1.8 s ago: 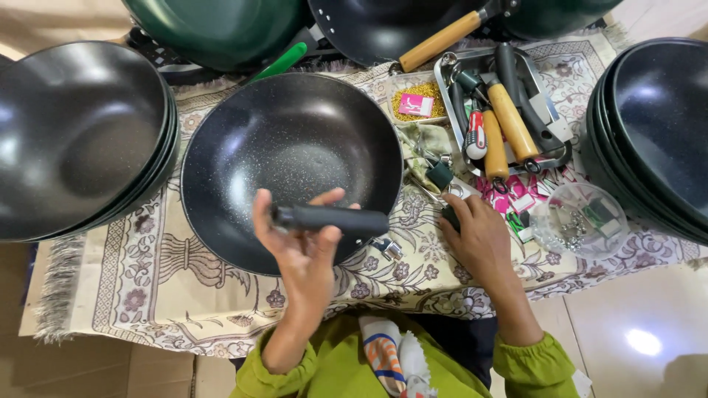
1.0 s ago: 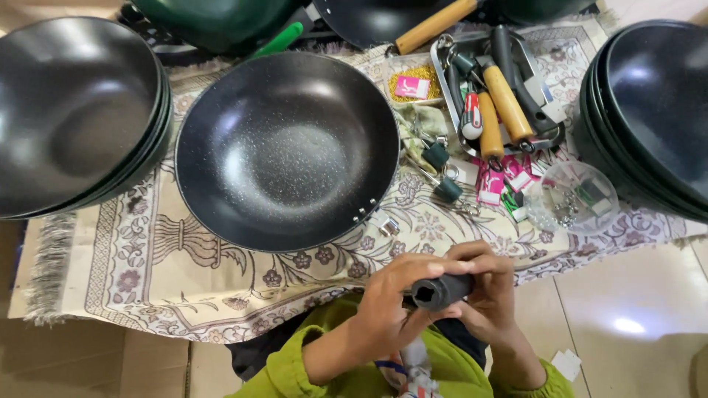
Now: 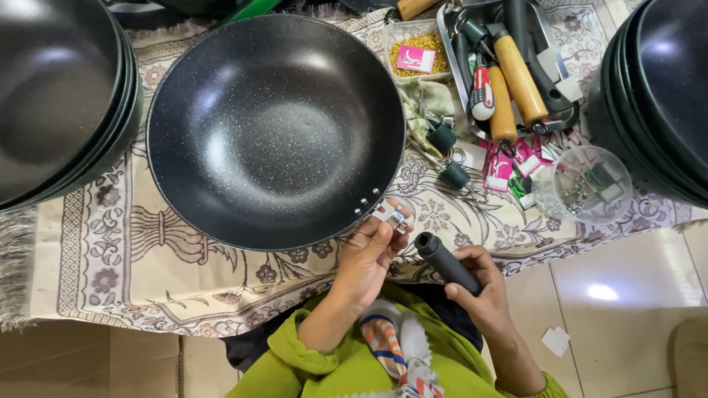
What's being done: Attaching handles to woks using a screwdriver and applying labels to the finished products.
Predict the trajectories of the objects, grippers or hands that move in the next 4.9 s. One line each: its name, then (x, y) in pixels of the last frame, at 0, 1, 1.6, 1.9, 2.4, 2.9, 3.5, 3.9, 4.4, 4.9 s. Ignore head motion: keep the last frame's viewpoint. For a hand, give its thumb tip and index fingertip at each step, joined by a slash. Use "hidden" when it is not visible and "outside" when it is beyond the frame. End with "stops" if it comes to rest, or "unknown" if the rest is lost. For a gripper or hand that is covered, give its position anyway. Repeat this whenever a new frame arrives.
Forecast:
black cylindrical wok handle: (448, 264) (462, 252) (449, 252) (446, 249) (441, 246) (434, 241) (428, 240) (425, 242) stops
green end cap with ring bolt: (454, 177) (454, 177) (454, 177) (454, 177) (454, 177) (454, 177) (454, 177) (448, 177) (461, 194) (516, 216)
black speckled wok: (277, 133) (271, 128) (271, 128) (269, 129) (271, 130) (267, 129) (260, 127) stops
left hand: (389, 227)/(387, 232) (393, 220)/(392, 221) (391, 219)/(397, 200) (386, 216)/(388, 211) (349, 199)/(376, 216) (358, 201)/(382, 176) (412, 241)/(416, 216) (407, 239)/(412, 216) (412, 248)/(415, 218) (438, 270)/(428, 225)
right hand: (447, 286)/(456, 259) (460, 270)/(480, 248) (450, 265)/(466, 248) (442, 262)/(460, 243) (437, 262)/(451, 237) (428, 257)/(442, 236) (472, 286)/(453, 230) (435, 188)/(452, 158) (447, 200)/(461, 178) (511, 220)/(504, 201)

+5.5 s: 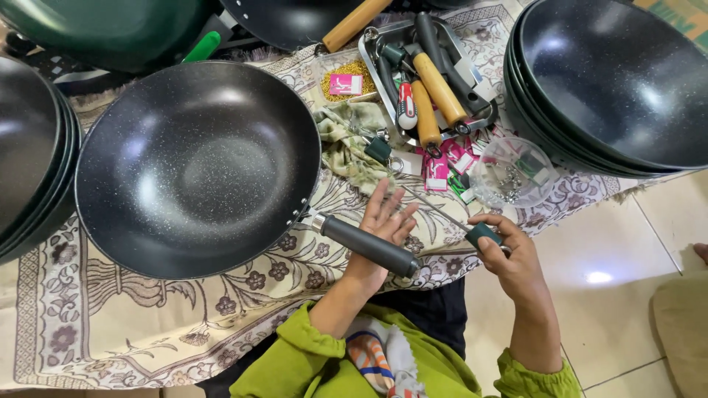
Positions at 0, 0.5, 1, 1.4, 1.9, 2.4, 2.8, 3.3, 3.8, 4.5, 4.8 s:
green end cap with ring bolt: (483, 237) (459, 244) (441, 228) (447, 241) (498, 270) (522, 310) (494, 305) (443, 291) (439, 273) stops
left hand: (398, 214)/(386, 181) (418, 216)/(418, 201) (398, 206)/(399, 196) (408, 211)/(405, 202) (423, 269)/(407, 215) (398, 272)/(400, 237) (398, 270)/(400, 237) (398, 267)/(400, 233) (412, 279)/(404, 236) (423, 280)/(410, 240) (422, 282)/(409, 240)
right hand: (482, 236)/(471, 216) (452, 258)/(455, 220) (439, 250)/(457, 209) (434, 250)/(443, 225) (493, 278)/(497, 258) (510, 322)/(516, 299) (477, 315)/(484, 293) (427, 298)/(431, 280) (424, 281)/(438, 257) (476, 293)/(476, 282) (467, 286)/(461, 299)

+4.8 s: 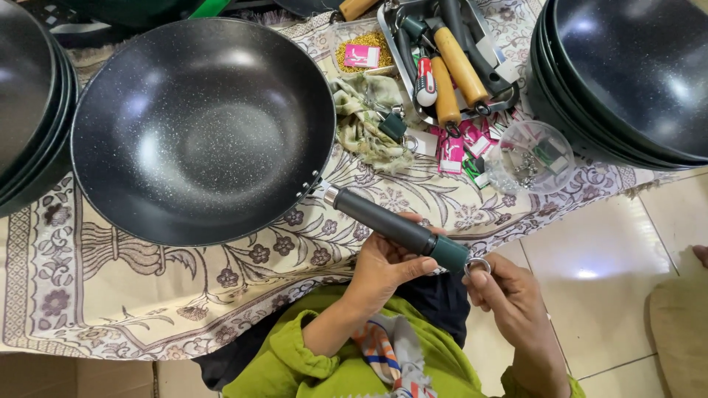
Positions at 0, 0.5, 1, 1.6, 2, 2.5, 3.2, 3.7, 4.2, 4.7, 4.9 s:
green end cap with ring bolt: (450, 255) (454, 253) (457, 261) (465, 260) (460, 260) (455, 256) stops
left hand: (434, 265)/(421, 223) (398, 244)/(398, 207) (364, 221)/(361, 191) (362, 219)/(363, 190) (409, 251)/(396, 204) (447, 271)/(444, 230) (438, 271)/(432, 223) (434, 264)/(431, 226) (435, 267)/(428, 226) stops
right hand: (476, 272)/(468, 285) (479, 268)/(464, 278) (478, 276)/(476, 272) (489, 269)/(483, 273) (488, 264)/(472, 286) (485, 266)/(471, 289) (484, 273)/(473, 282) (489, 268)/(480, 283) (485, 269)/(482, 277) (478, 269)/(477, 273) (482, 269)/(475, 279)

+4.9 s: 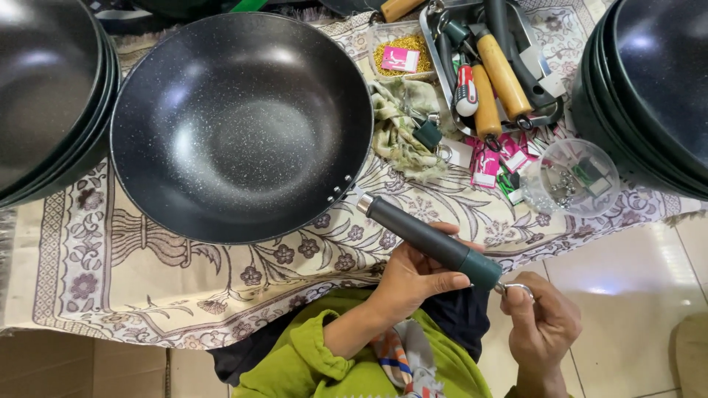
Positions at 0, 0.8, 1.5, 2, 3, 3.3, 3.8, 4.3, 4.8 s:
left hand: (466, 279)/(459, 235) (464, 276)/(456, 231) (465, 278)/(456, 230) (466, 280)/(457, 231) (468, 281)/(459, 229) (467, 280)/(457, 228) (467, 279)/(457, 228) (466, 273)/(454, 222) (460, 271)/(448, 220)
right hand: (515, 286)/(505, 295) (497, 306)/(525, 289) (523, 291)/(513, 297) (528, 307)/(525, 308) (521, 301)/(516, 300) (523, 299)/(511, 296) (513, 303)/(513, 292) (521, 286)/(518, 282) (501, 282)/(508, 276)

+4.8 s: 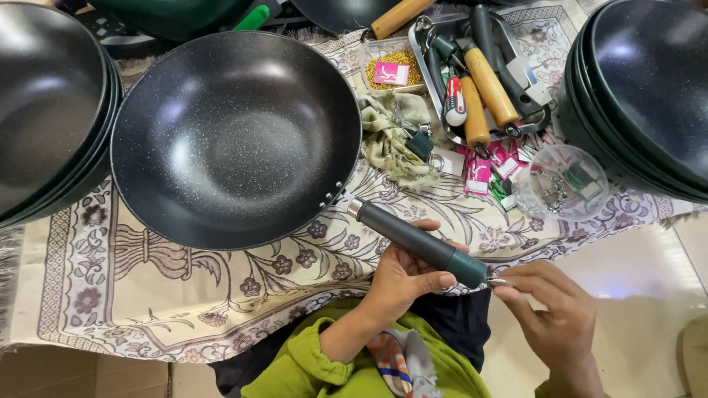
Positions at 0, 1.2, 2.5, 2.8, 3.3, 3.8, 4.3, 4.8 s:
right hand: (493, 289)/(500, 283) (485, 297)/(500, 284) (496, 282)/(493, 311) (473, 319)/(504, 277) (516, 271)/(483, 285) (495, 273)/(485, 303) (502, 276)/(496, 304) (501, 267)/(499, 297)

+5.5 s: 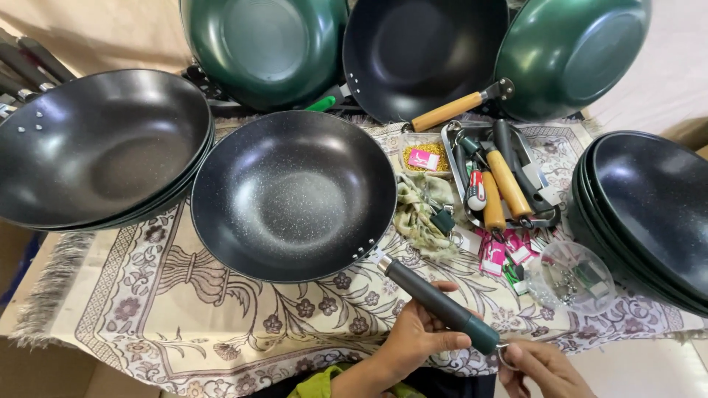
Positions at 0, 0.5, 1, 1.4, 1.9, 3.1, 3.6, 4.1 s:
right hand: (505, 344)/(504, 380) (502, 344)/(498, 370) (494, 360)/(504, 358) (481, 379)/(512, 345) (529, 349)/(509, 354) (489, 367)/(515, 342) (509, 348)/(497, 382) (482, 372)/(507, 344)

